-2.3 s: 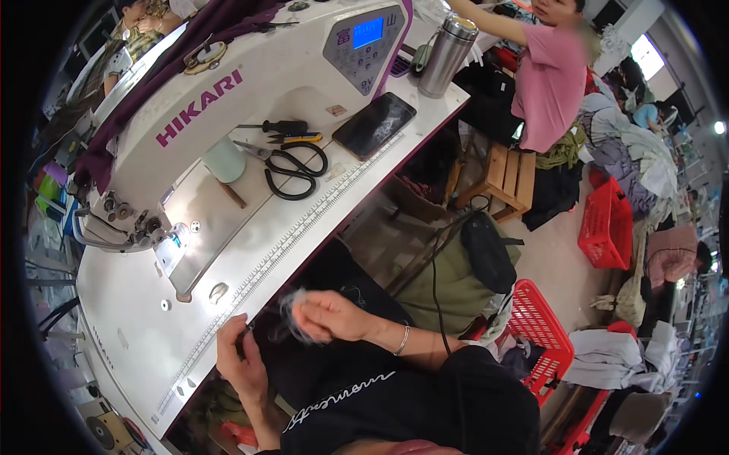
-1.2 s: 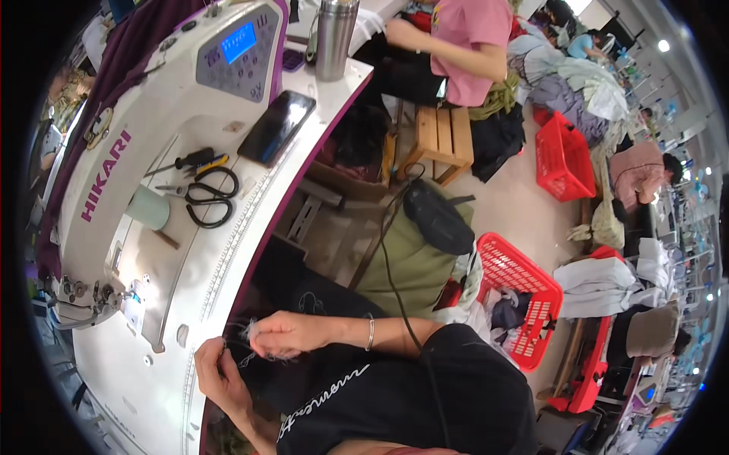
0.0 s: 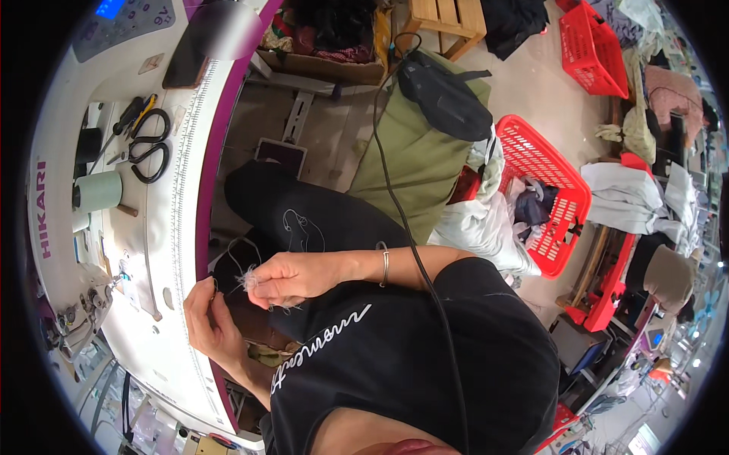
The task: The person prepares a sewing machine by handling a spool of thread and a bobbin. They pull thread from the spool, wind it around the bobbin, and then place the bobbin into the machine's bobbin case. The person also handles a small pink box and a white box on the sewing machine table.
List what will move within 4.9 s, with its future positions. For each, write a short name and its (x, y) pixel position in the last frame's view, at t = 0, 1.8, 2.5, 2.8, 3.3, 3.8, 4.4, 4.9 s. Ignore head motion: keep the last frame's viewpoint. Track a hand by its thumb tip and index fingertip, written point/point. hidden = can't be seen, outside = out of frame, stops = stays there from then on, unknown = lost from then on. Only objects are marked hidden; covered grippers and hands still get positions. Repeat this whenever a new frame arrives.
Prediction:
tangle of white thread: (253, 283) (286, 166) (204, 286) (301, 151) (214, 246) (206, 230) (207, 250) (216, 284)
left hand: (213, 293)/(207, 282) (179, 338)/(166, 328) (201, 309)/(190, 296) (163, 366)/(152, 361) (210, 302)/(201, 294) (203, 303)/(193, 296) stops
right hand: (256, 295)/(269, 309) (290, 188)/(290, 181) (214, 297)/(233, 313) (309, 169)/(310, 166) (231, 270)/(218, 262) (215, 257)/(211, 258) (218, 275)/(215, 277) (223, 297)/(238, 304)

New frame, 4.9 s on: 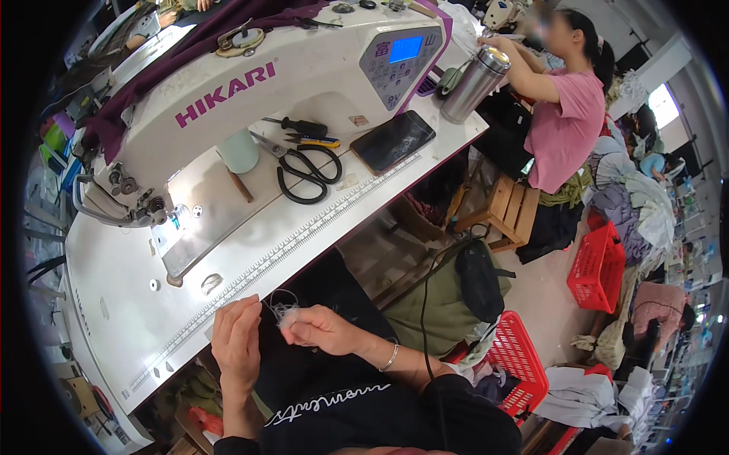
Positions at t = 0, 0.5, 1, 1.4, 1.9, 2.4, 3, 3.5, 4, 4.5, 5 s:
tangle of white thread: (286, 315) (282, 299) (294, 300) (373, 272) (282, 286) (277, 324) (333, 269) (263, 334) (240, 324) (397, 256) (297, 294)
small dark metal bobbin: hidden hidden (260, 314) (154, 335) hidden hidden hidden hidden hidden (149, 350) hidden
left hand: (255, 318)/(256, 306) (267, 330)/(263, 312) (260, 322)/(255, 304) (154, 338)/(143, 325) (188, 335)/(178, 324) (184, 337)/(174, 323) (190, 343)/(182, 329) (205, 342)/(198, 329) (225, 349)/(211, 333) (151, 352)/(140, 339) (208, 344)/(200, 332)
right hand: (290, 329)/(291, 342) (282, 334)/(263, 308) (295, 317)/(292, 330) (369, 281)/(368, 280) (275, 309)/(265, 291) (283, 324)/(283, 330) (338, 277)/(328, 275) (268, 340)/(269, 350) (240, 354)/(228, 342) (416, 245)/(410, 237) (298, 311)/(285, 299)

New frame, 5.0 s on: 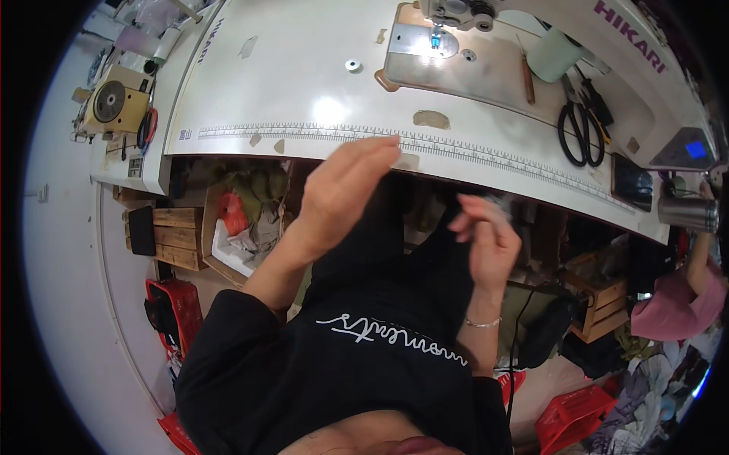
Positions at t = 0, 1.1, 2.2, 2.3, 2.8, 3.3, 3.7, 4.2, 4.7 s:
tangle of white thread: (493, 208) (445, 227) (412, 191) (427, 196) (420, 187) (461, 224) (532, 262) (448, 196) (473, 194)
small dark metal bobbin: hidden hidden hidden (385, 174) (396, 177) (330, 132) (284, 104) hidden hidden
left hand: (372, 165)/(387, 148) (365, 154)/(379, 136) (383, 178)/(396, 161) (382, 179)/(391, 159) (386, 182)/(396, 161) (316, 131)/(327, 109) (278, 113)/(284, 92) (445, 190)/(466, 182) (453, 191)/(473, 185)
right hand: (479, 222)/(476, 200) (458, 240)/(445, 254) (403, 208)/(393, 207) (425, 203)/(411, 207) (413, 200)/(400, 204) (451, 241)/(446, 241) (523, 255)/(523, 259) (431, 214)/(431, 188) (449, 209)/(451, 181)

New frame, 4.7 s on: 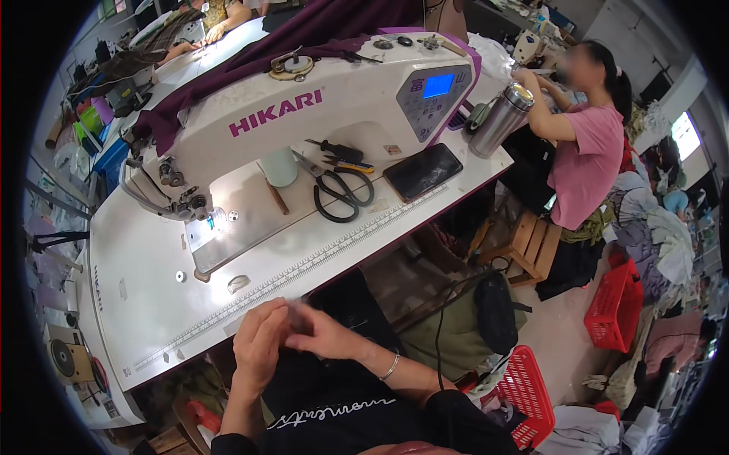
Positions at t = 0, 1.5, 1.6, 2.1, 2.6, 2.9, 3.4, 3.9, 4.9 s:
tangle of white thread: (295, 309) (286, 322) (298, 303) (289, 328) (278, 333) (292, 308) (366, 301) (331, 297) (457, 269)
small dark metal bobbin: hidden hidden hidden hidden hidden (252, 315) hidden hidden (138, 346)
left hand: (276, 321)/(279, 310) (241, 322)/(240, 309) (245, 327)/(244, 313) (245, 324)/(244, 312) (252, 319)/(245, 301) (259, 320)/(252, 302) (156, 327)/(152, 314) (210, 329)/(206, 315) (142, 344)/(133, 333)
right hand: (287, 332)/(276, 313) (291, 331)/(283, 339) (290, 321)/(278, 311) (294, 333)/(292, 347) (284, 344)/(271, 339) (291, 321)/(286, 329) (367, 314)/(363, 311) (324, 311)/(318, 305) (465, 257)/(466, 248)

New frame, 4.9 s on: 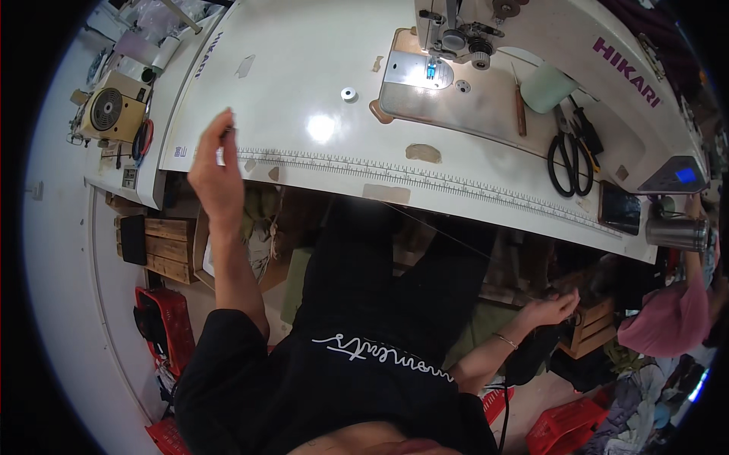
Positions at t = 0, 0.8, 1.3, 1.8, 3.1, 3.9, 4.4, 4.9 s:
tangle of white thread: (558, 297) (420, 223) (402, 219) (472, 217) (420, 223) (530, 258) (409, 202) (544, 294)
small dark metal bobbin: (229, 130) hidden hidden (387, 198) hidden hidden hidden (231, 129)
left hand: (236, 131)/(236, 113) (377, 192)/(388, 175) (386, 204)/(400, 185) (382, 202)/(394, 185) (363, 195)/(377, 180) (297, 157)/(305, 141) (373, 205)/(387, 190) (233, 130)/(235, 114)
right hand: (573, 295)/(578, 289) (410, 233)/(403, 218) (380, 232)/(373, 222) (482, 229)/(452, 236) (399, 236)/(400, 213) (534, 259)/(529, 250) (386, 224)/(380, 206) (558, 299)/(563, 291)

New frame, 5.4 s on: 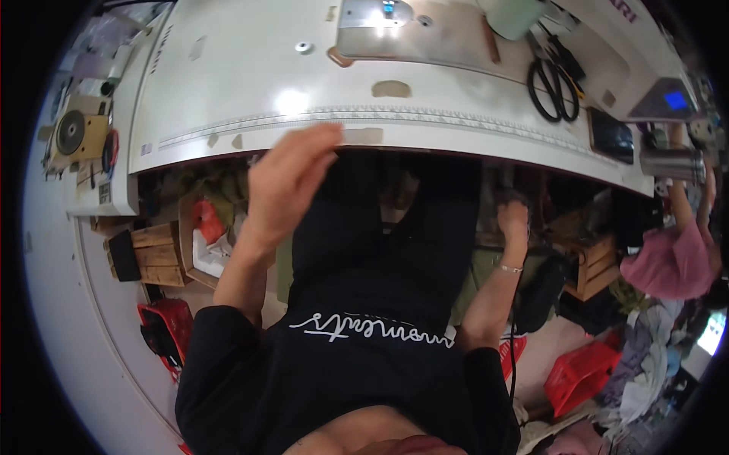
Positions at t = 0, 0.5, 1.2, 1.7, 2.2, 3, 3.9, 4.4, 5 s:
tangle of white thread: (510, 199) (491, 196) (499, 214) (481, 201) hidden hidden hidden hidden hidden
small dark metal bobbin: hidden hidden hidden hidden hidden hidden hidden (361, 111) (381, 84)
left hand: (323, 155)/(335, 137) (473, 189)/(473, 189) (498, 206)/(496, 201) (499, 159)/(498, 146) (499, 150)/(496, 137) (420, 208)/(430, 181) (387, 119)/(365, 108) (378, 121)/(362, 106) (386, 91)/(388, 69)
right hand: (498, 202)/(507, 192) (532, 198)/(500, 166) (501, 214)/(497, 198) (478, 246)/(480, 227) (457, 303)/(456, 297) (431, 171)/(401, 166) unknown

